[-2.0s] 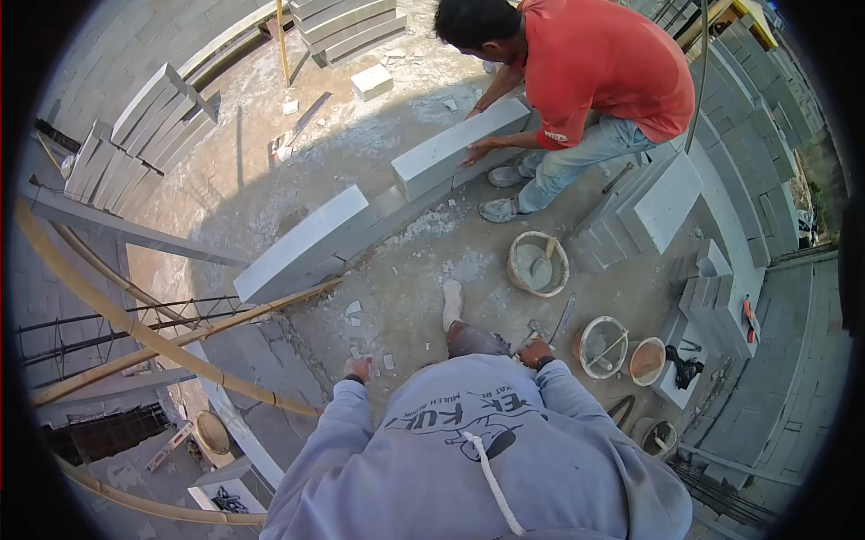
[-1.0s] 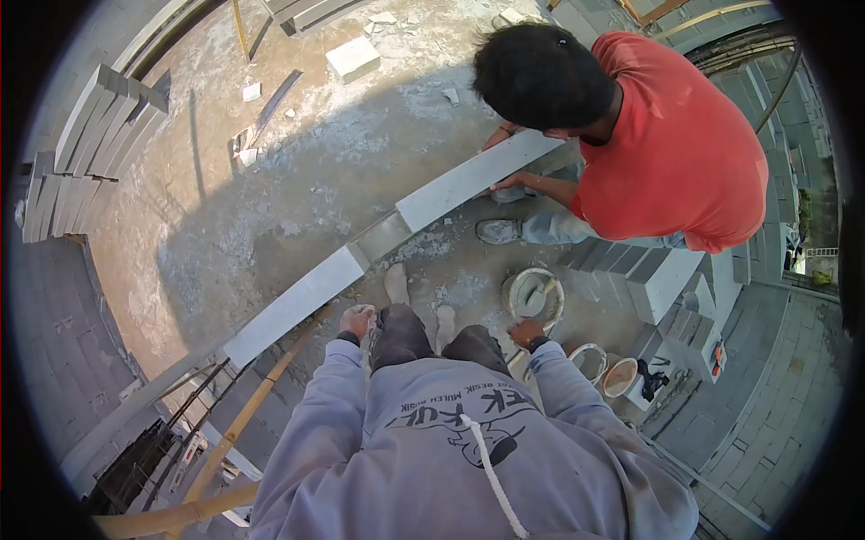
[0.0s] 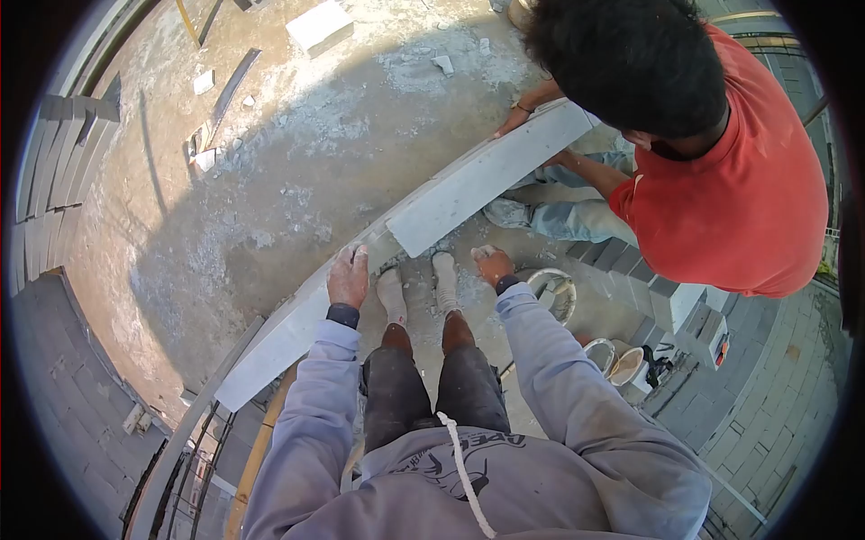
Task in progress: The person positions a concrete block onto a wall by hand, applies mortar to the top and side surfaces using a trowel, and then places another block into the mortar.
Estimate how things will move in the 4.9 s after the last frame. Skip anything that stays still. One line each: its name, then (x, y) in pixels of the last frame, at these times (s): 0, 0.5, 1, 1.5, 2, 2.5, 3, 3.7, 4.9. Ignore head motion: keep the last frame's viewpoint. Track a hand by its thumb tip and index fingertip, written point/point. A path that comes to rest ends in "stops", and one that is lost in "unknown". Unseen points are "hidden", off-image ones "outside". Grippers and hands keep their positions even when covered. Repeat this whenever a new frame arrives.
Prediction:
long light grey concrete block: (484, 180) (484, 180) (484, 180) (470, 168) (471, 167) (471, 166) (472, 170) stops
left hand: (364, 249)/(360, 246) (387, 241)/(384, 237) (385, 262)/(380, 254) (366, 203)/(369, 198) (368, 199)/(376, 193) (374, 203)/(373, 195) (378, 211)/(376, 204) stops
right hand: (472, 250)/(475, 255) (497, 200)/(514, 211) (510, 168)/(522, 162) (512, 161)/(525, 160) (512, 162)/(523, 161) (512, 162)/(526, 163) (512, 162)/(527, 162) (513, 169)/(526, 167) (513, 170)/(527, 168)

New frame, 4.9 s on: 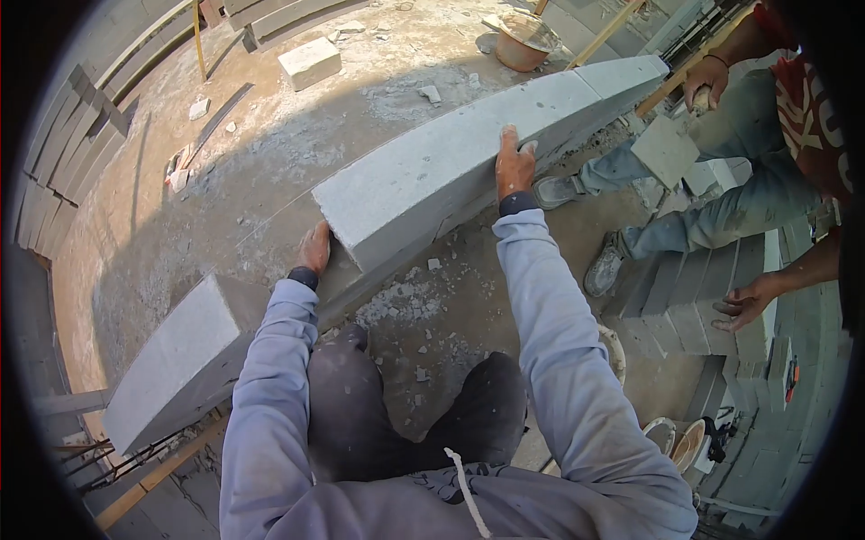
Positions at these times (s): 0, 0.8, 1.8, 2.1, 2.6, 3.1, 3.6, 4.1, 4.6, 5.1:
long light grey concrete block: (457, 169) (464, 163) (463, 162) (460, 159) (462, 152) (458, 162) (451, 165) stops
left hand: (326, 225)/(329, 226) (331, 230)/(332, 228) (328, 229)/(331, 226) (299, 216)/(316, 200) (333, 210)/(322, 204) (334, 209)/(325, 207) (336, 212)/(333, 201) (340, 211)/(338, 209) (338, 212)/(333, 212) (339, 211)/(331, 218)
right hand: (509, 126)/(532, 145) (508, 126)/(521, 136) (512, 127)/(532, 145) (508, 126)/(532, 142) (389, 185)/(358, 167) (449, 152)/(448, 133) (462, 64)/(443, 91) (477, 105)/(463, 118) (376, 284)/(409, 250) (379, 278)/(411, 247)

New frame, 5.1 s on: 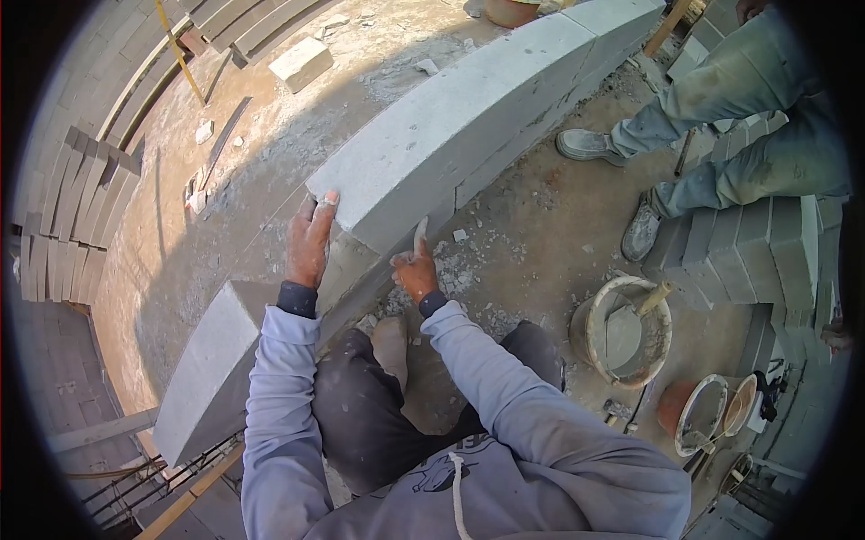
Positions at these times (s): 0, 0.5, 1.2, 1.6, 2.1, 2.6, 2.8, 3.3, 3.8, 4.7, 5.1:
left hand: (332, 197)/(332, 206) (329, 197)/(329, 208) (333, 195)/(334, 200) (333, 196)/(332, 196) (331, 198)/(332, 191) (335, 200)/(334, 193) (333, 200)/(331, 192) (333, 198)/(326, 192) (336, 194)/(327, 192) (356, 279)/(349, 254) (243, 345)/(217, 329)
right hand: (398, 258)/(427, 221) (463, 228)/(462, 237) (446, 209)/(430, 209) (447, 211)/(432, 215) (482, 153)/(498, 148) (444, 36)/(444, 77) (442, 22)/(445, 67) (472, 17)/(470, 57) (464, 15)/(467, 48) (278, 258)/(290, 240) (475, 257)/(474, 263)

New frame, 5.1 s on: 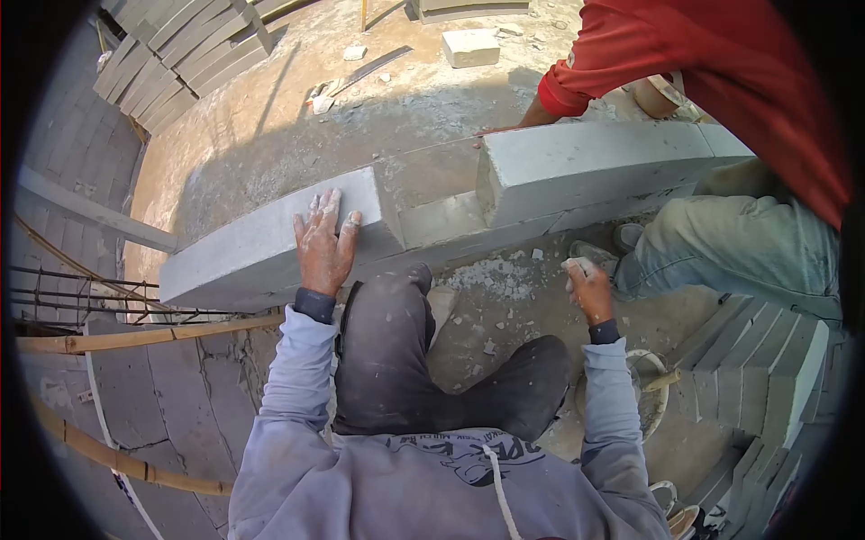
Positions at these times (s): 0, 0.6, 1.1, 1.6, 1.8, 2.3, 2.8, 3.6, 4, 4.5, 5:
left hand: (359, 221)/(341, 195) (362, 218)/(339, 195) (363, 219)/(338, 195) (361, 221)/(347, 195) (363, 225)/(350, 196) (366, 225)/(351, 197) (364, 228)/(349, 198) (330, 235)/(325, 211) stops
right hand: (571, 262)/(564, 268) (586, 331)/(581, 336) (582, 337)/(574, 342) (579, 359)/(574, 362) (564, 351)/(555, 355) (555, 349)/(548, 353) (526, 356)/(523, 361) (497, 352)/(501, 353) stops

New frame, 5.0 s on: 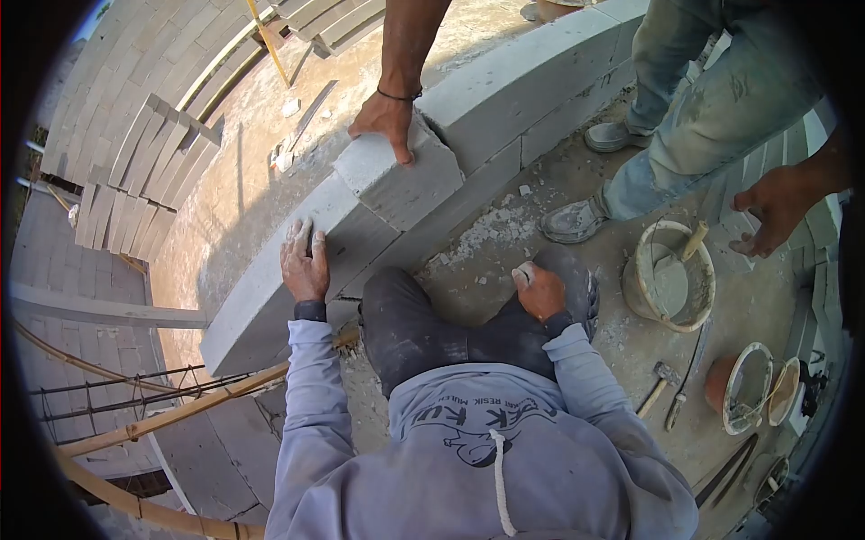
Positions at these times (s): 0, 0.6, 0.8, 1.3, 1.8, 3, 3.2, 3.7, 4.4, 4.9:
steel trowel with wooden handle: (679, 265) (679, 265) (679, 265) (679, 265) (679, 265) (676, 302) (695, 302) (701, 259) (399, 219) (426, 221)
right hand: (515, 273)/(521, 273) (521, 271)/(525, 271) (522, 272)/(526, 272) (525, 272)/(527, 272) (682, 265)/(684, 264) (678, 314)/(676, 321) (692, 326)/(689, 338) (695, 300)/(690, 304) (403, 261)/(418, 249) (424, 270)/(437, 255)

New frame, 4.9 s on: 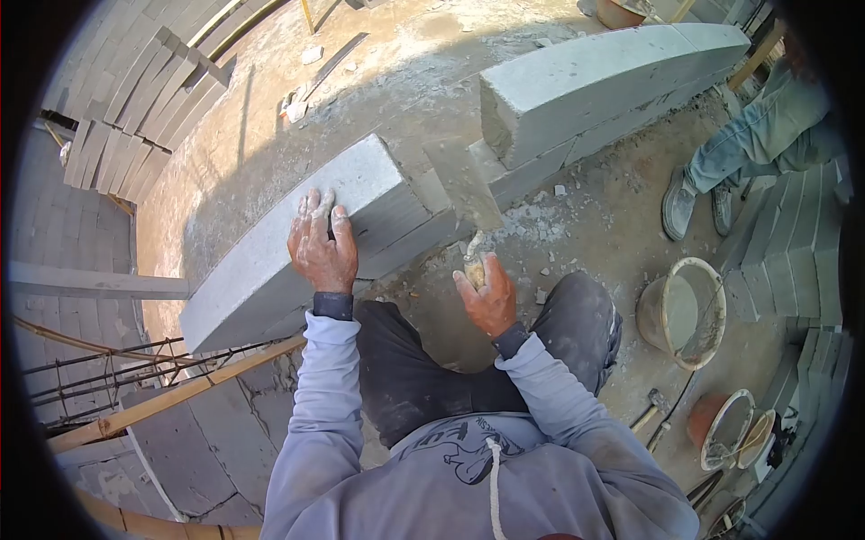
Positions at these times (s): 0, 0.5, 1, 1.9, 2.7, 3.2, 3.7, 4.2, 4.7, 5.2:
steel trowel with wooden handle: (473, 216) (480, 192) (494, 253) (735, 344) (698, 350) (605, 276) (541, 146) (486, 211) (435, 236) (690, 338)
right hand: (462, 273)/(479, 258) (509, 233)/(511, 218) (500, 305)/(511, 286) (717, 380)/(727, 379) (691, 380)/(701, 379) (620, 319)/(631, 308) (573, 173)/(581, 179) (485, 263)/(503, 245) (431, 321)/(439, 287) (648, 377)/(672, 365)

